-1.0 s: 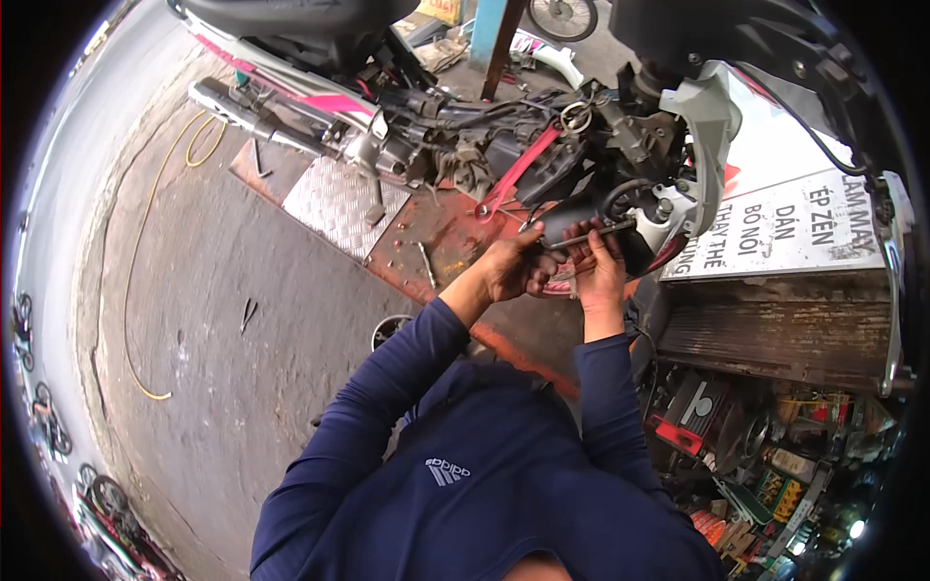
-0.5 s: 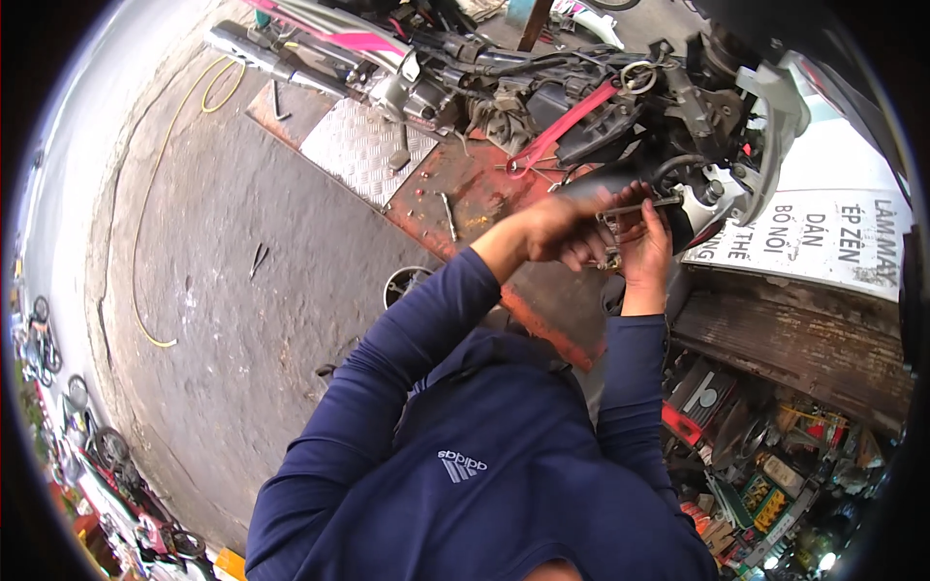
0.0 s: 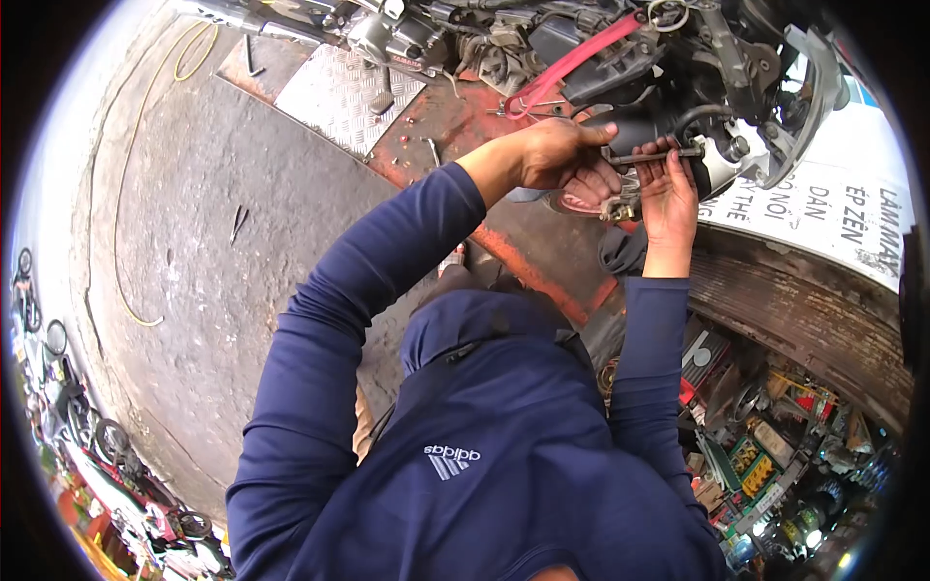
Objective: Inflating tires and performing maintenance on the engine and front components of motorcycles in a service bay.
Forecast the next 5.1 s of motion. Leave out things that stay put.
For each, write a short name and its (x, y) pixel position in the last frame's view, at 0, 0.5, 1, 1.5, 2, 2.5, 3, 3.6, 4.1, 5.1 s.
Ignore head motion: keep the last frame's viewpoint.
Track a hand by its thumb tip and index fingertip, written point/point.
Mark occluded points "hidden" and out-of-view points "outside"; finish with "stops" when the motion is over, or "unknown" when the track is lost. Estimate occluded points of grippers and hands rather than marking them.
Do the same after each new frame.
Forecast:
L-shaped metal socket wrench: (651, 157) (661, 161) (657, 156) (638, 161) (652, 148) (646, 155) (653, 158) (634, 142) (637, 156) (629, 158)
left hand: (617, 145)/(619, 172) (615, 142)/(601, 166) (620, 144)/(629, 191) (600, 162)/(605, 175) (605, 153)/(603, 139) (608, 167)/(619, 139) (620, 174)/(623, 155) (617, 158)/(641, 134) (623, 171)/(629, 163) (609, 163)/(610, 179)
right hand: (677, 155)/(669, 139) (691, 159)/(676, 145) (692, 160)/(683, 148) (648, 157)/(643, 153) (654, 152)/(651, 139) (662, 156)/(653, 143) (737, 160)/(738, 160) (650, 150)/(636, 157) (664, 144)/(644, 141) (649, 150)/(631, 150)

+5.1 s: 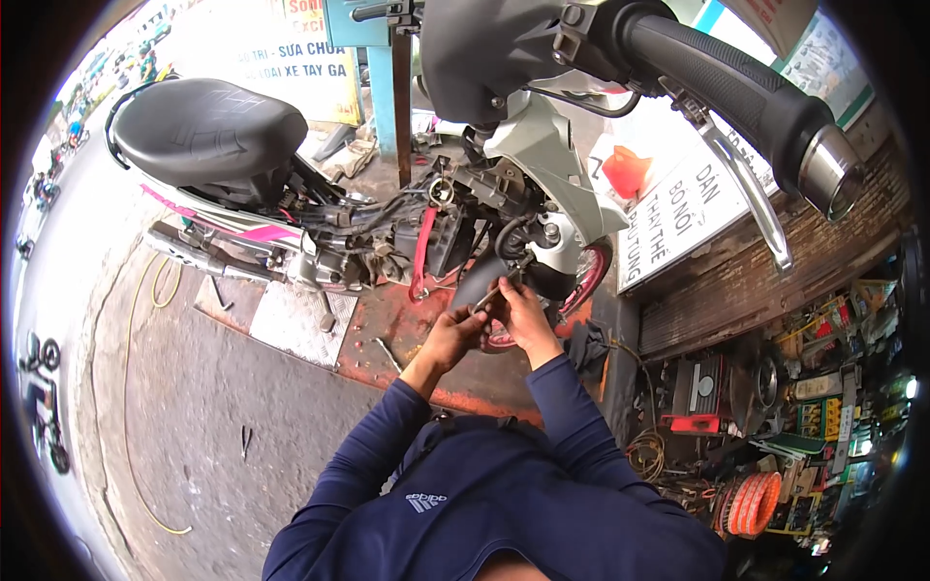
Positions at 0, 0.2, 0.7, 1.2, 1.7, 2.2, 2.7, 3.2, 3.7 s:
L-shaped metal socket wrench: (494, 293) (498, 286) (497, 289) (545, 292) (549, 274) (540, 288) (537, 289) (510, 311) hidden
left hand: (480, 306)/(489, 316) (477, 316)/(473, 311) (475, 323)/(474, 314) (513, 270)/(521, 279) (530, 258)/(542, 267) (529, 265)/(537, 276) (527, 270)/(529, 284) (425, 163)/(428, 173) (510, 326)/(510, 327)
right hand: (506, 278)/(495, 286) (507, 277)/(494, 283) (508, 281)/(504, 284) (548, 292)/(545, 285) (536, 268)/(542, 262) (544, 299)/(548, 301) (542, 304)/(545, 307) (524, 321)/(525, 320) (609, 478)/(611, 480)

